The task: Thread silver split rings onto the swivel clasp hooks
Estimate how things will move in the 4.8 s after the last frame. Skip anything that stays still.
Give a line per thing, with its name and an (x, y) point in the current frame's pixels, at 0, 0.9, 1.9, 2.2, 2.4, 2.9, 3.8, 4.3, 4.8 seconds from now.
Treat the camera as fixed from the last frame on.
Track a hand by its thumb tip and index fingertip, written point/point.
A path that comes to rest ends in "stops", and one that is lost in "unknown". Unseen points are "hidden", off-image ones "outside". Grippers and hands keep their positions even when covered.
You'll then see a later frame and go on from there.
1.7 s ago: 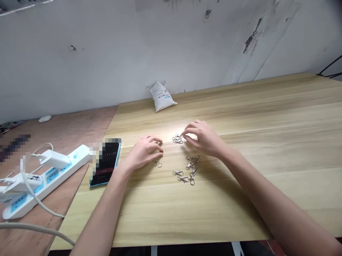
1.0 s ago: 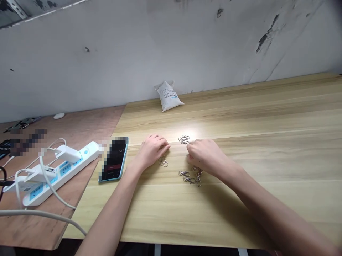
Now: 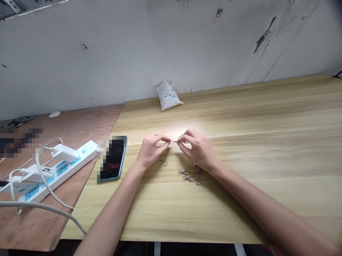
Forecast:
silver swivel clasp: (176, 142) (176, 143) (176, 143) (184, 139) hidden hidden hidden hidden hidden
silver split ring: (171, 141) (173, 144) (172, 142) (182, 141) hidden hidden hidden hidden hidden
silver swivel clasp: (204, 158) (204, 158) (204, 158) (204, 158) (204, 158) (201, 158) (178, 151) (177, 149) (177, 143)
silver split ring: hidden hidden hidden hidden hidden (168, 152) (173, 148) (173, 147) (172, 145)
left hand: (169, 143)/(171, 142) (174, 146)/(173, 142) (170, 140)/(171, 143) (164, 147)/(164, 147) (163, 153)/(162, 155) (169, 151)/(167, 153) (172, 147)/(175, 147) (171, 146)/(175, 148) (171, 146)/(171, 146)
right hand: (180, 142)/(179, 144) (178, 143)/(175, 143) (178, 143)/(178, 144) (187, 136)/(184, 136) (195, 142)/(196, 147) (206, 161)/(205, 160) (184, 151)/(182, 153) (182, 148)/(180, 150) (182, 142)/(180, 144)

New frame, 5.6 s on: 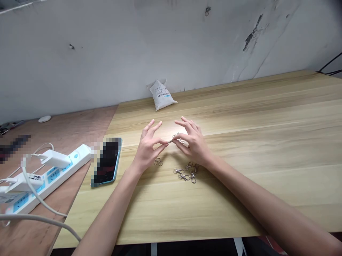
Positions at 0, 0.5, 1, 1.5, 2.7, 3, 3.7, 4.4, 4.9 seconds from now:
silver swivel clasp: (171, 142) (171, 140) (172, 143) (170, 142) (171, 141) (171, 145) (170, 148) (173, 146) (177, 148)
left hand: (167, 143)/(168, 144) (168, 142)/(167, 144) (169, 142)/(168, 144) (168, 140)/(168, 142) (165, 141)/(166, 141) (169, 147)/(171, 145) (168, 151)/(169, 149) (161, 147)/(163, 146) (155, 154)/(157, 154)
right hand: (174, 140)/(174, 141) (175, 140)/(175, 143) (171, 143)/(172, 142) (169, 145)/(168, 144) (174, 143)/(173, 144) (176, 144)/(174, 145) (174, 147)/(173, 148) (174, 146)/(172, 145) (182, 170)/(186, 172)

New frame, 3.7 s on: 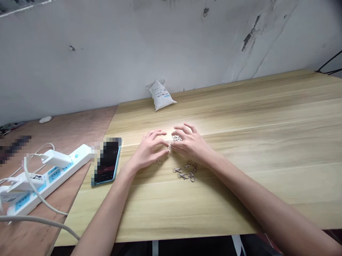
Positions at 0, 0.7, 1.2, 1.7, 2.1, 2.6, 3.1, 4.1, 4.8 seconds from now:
silver swivel clasp: (170, 147) (173, 146) (177, 147) hidden hidden hidden hidden hidden hidden
silver swivel clasp: (177, 170) (177, 170) (177, 170) (176, 171) (173, 171) (175, 166) (174, 167) (173, 167) (175, 144)
silver split ring: hidden hidden (171, 140) (171, 140) (172, 137) (166, 135) (160, 143) (169, 140) (172, 144)
left hand: (167, 151)/(169, 148) (161, 146)/(163, 146) (155, 154)/(157, 154) (170, 140)/(171, 141) (171, 136)/(169, 139) (167, 137)/(167, 136) (160, 143)/(161, 144) (169, 142)/(170, 142) (173, 146)/(172, 146)
right hand: (174, 146)/(173, 147) (174, 145)/(172, 144) (182, 169)/(186, 172) (184, 167)/(185, 172) (179, 174)/(182, 174) (185, 167)/(186, 168) (182, 172)/(183, 170) (179, 169)/(184, 171) (175, 142)/(176, 142)

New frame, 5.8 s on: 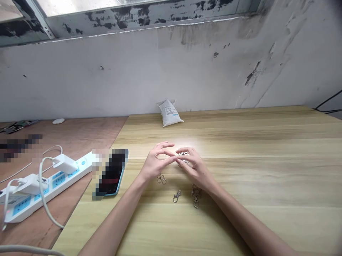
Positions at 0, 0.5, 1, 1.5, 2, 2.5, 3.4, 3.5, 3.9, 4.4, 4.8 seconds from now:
silver swivel clasp: (179, 158) (178, 161) (178, 162) (179, 168) (179, 168) hidden hidden hidden hidden hidden hidden
silver split ring: (177, 157) (174, 161) (176, 163) (175, 168) (175, 168) hidden hidden hidden hidden hidden hidden
silver swivel clasp: (177, 196) (177, 196) (177, 196) (177, 196) (174, 187) (177, 167) (177, 166) (177, 167) (178, 167) (179, 166) (180, 165)
silver split ring: hidden hidden hidden (164, 176) (169, 173) (174, 167) (174, 167) (174, 167) (174, 167) (176, 166) (178, 166)
left hand: (176, 158)/(175, 158) (173, 163)/(171, 165) (163, 160)/(166, 153) (165, 176)/(164, 178) (170, 171)/(170, 175) (170, 167)/(173, 169) (173, 163)/(172, 166) (173, 164)/(172, 167) (172, 164)/(172, 167) (174, 165)/(174, 167) (177, 167)/(176, 167)
right hand: (179, 160)/(173, 160) (182, 160)/(178, 165) (180, 160)/(177, 163) (182, 192)/(180, 191) (179, 185)/(178, 193) (180, 169)/(178, 170) (182, 166)/(181, 166) (181, 166)/(181, 167) (183, 165)/(182, 166) stops

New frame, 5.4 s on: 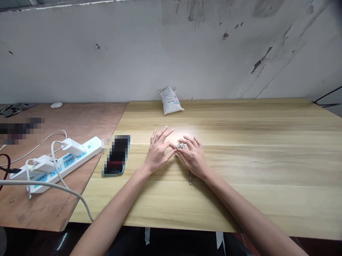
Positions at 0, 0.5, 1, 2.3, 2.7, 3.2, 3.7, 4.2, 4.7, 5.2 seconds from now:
silver swivel clasp: hidden hidden hidden (190, 173) (187, 168) (181, 163) (177, 159) (176, 154) stops
silver split ring: hidden hidden hidden (160, 154) (163, 154) (164, 157) (168, 154) (167, 149) (171, 153) (172, 153)
left hand: (176, 149)/(175, 150) (176, 151)/(176, 149) (178, 150)/(177, 150) (160, 158)/(160, 155) (164, 153)/(163, 155) (164, 156)/(165, 157) (168, 153)/(168, 156) (167, 149)/(167, 152) (171, 153)/(169, 155) (170, 153)/(169, 155)
right hand: (179, 152)/(176, 152) (179, 153)/(175, 152) (179, 153)/(174, 154) (189, 156)/(188, 159) (191, 166)/(191, 170) (188, 164)/(187, 167) (182, 160)/(181, 162) (179, 154)/(178, 156) (176, 151)/(175, 152) (177, 151)/(176, 153)

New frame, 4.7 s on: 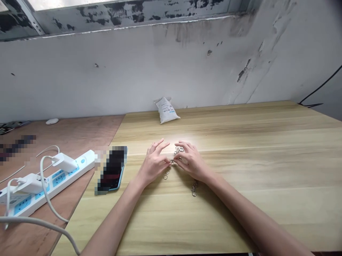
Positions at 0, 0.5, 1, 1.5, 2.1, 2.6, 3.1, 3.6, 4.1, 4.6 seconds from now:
silver swivel clasp: (196, 185) (196, 185) (196, 185) (196, 185) (196, 185) (196, 185) (196, 185) (191, 180) (188, 175) (176, 161)
silver split ring: (167, 171) (167, 171) (167, 171) (167, 171) (167, 171) (167, 171) (168, 170) (169, 166) (170, 163) (172, 160)
left hand: (170, 162)/(169, 165) (170, 163)/(169, 164) (172, 161)/(172, 162) (171, 157)/(172, 159) (173, 160)/(172, 158) (169, 158)/(171, 161) (168, 174)/(170, 173) (168, 166)/(170, 171) (169, 163)/(170, 166) (171, 162)/(171, 165)
right hand: (176, 159)/(175, 160) (177, 159)/(176, 161) (173, 164)/(173, 159) (175, 160)/(172, 162) (174, 160)/(171, 162) (177, 158)/(175, 165) (194, 167)/(192, 170) (199, 180)/(193, 179) (197, 177)/(195, 178) (181, 164)/(180, 165)

